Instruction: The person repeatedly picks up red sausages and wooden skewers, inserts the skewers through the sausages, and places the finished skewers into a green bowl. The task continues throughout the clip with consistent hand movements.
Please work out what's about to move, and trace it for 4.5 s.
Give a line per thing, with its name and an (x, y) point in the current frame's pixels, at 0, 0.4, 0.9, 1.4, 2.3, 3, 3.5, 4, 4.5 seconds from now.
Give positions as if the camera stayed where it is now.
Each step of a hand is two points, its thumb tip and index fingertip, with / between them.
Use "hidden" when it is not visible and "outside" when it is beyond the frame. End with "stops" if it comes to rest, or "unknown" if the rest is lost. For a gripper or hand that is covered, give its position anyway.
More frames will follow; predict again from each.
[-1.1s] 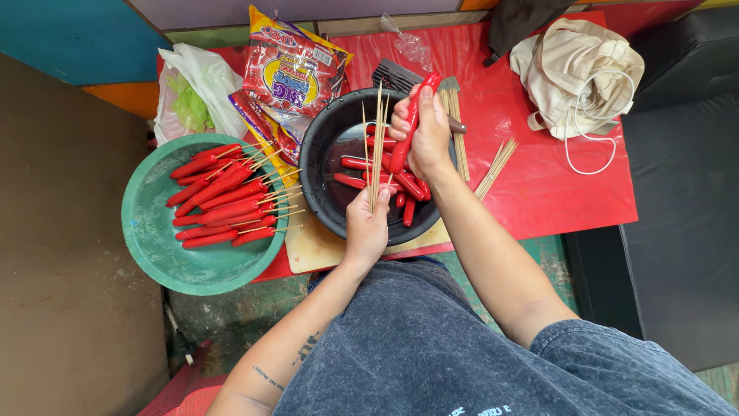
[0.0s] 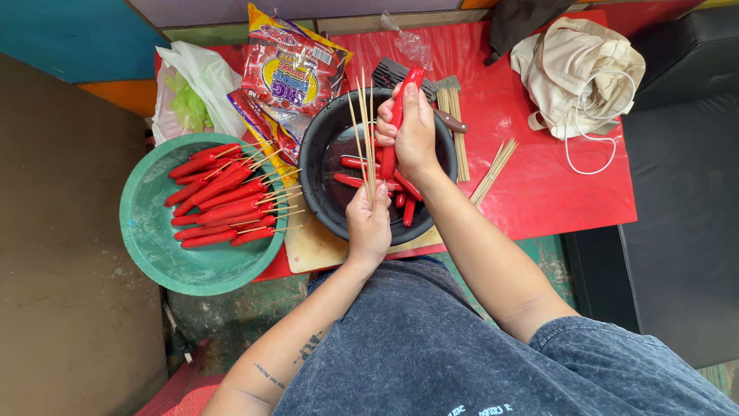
red sausage: (400, 121) (393, 120) (298, 119) (213, 235) (246, 252) stops
red sausage: hidden hidden hidden hidden hidden (406, 154) (465, 87) (468, 84) (451, 97)
bunch of wooden skewers: (365, 136) (361, 134) (264, 169) (176, 261) (309, 164) (383, 154) (400, 161) (399, 162) (398, 156)
left hand: (383, 185)/(393, 188) (378, 183)/(389, 188) (292, 210)/(304, 211) (215, 279)/(216, 271) (325, 211)/(324, 201) (381, 197)/(386, 188) (388, 205)/(393, 197) (386, 204)/(391, 195) (384, 198)/(388, 188)
right hand: (414, 85)/(397, 96) (407, 84)/(390, 94) (307, 137)/(294, 113) (238, 234)/(225, 226) (373, 182)/(382, 170) (401, 174)/(404, 177) (463, 94)/(452, 97) (455, 101)/(453, 91) (433, 123)/(436, 97)

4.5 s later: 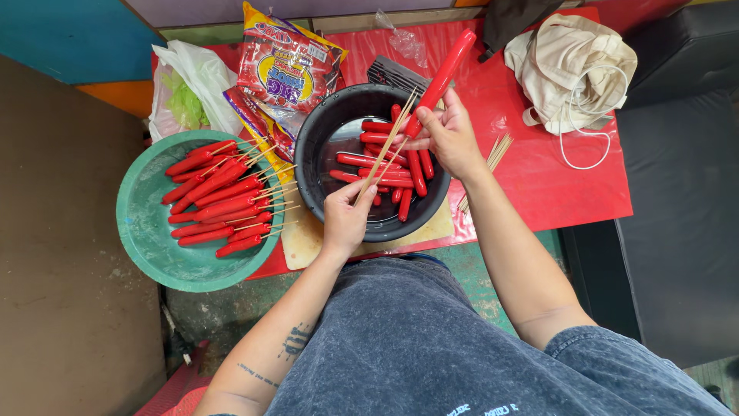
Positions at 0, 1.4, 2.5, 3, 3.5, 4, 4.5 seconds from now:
red sausage: (440, 83) (418, 118) (417, 117) (411, 118) (354, 118) (191, 224) (203, 247)
bunch of wooden skewers: (388, 144) (392, 135) (382, 131) (381, 124) (326, 133) (170, 227) (153, 239)
left hand: (375, 187)/(379, 178) (387, 182)/(393, 179) (384, 183)/(391, 188) (384, 177)/(391, 183) (335, 182)/(348, 181) (213, 258)/(217, 249) (199, 274)/(194, 260)
right hand: (422, 109)/(425, 84) (447, 81)/(427, 84) (441, 79)/(420, 82) (436, 82)/(417, 87) (366, 105)/(355, 87) (248, 211)/(222, 199) (244, 231)/(224, 228)

